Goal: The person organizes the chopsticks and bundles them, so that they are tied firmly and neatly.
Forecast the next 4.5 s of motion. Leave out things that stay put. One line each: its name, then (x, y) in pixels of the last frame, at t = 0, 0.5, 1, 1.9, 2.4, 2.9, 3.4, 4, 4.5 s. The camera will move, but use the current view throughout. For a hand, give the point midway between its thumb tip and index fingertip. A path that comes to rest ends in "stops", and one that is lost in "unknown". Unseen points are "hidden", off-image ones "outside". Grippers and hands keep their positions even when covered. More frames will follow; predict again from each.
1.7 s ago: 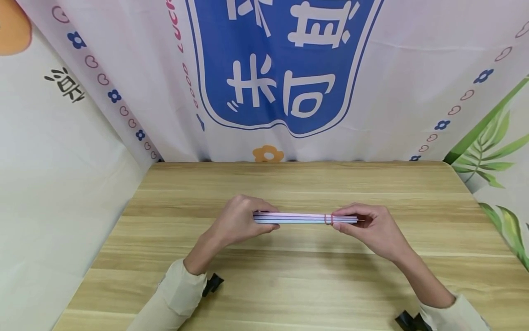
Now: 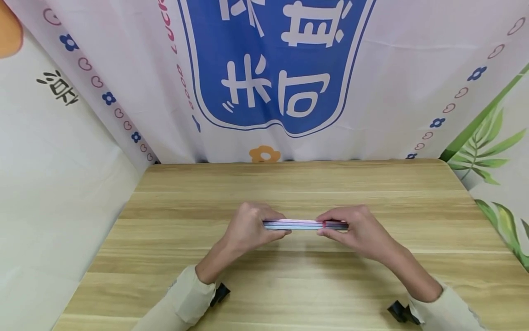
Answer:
red rubber band: (323, 224) (322, 221) (320, 219) (314, 220) (312, 216) (311, 219) (309, 219) (306, 219) (305, 222)
right hand: (311, 227) (311, 224) (313, 221) (300, 222) (307, 219) (302, 219) (300, 223) (301, 221) (294, 222)

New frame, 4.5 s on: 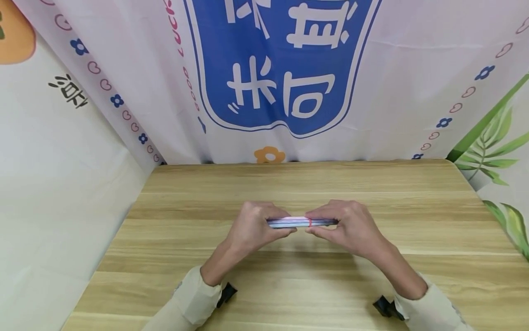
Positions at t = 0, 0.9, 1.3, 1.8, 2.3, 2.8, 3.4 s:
red rubber band: (310, 222) (301, 218) stops
left hand: (284, 224) (278, 219) (277, 220) (275, 221) (268, 221) stops
right hand: (299, 223) (322, 220) (335, 220) (333, 221) (336, 223) (334, 224) (328, 226)

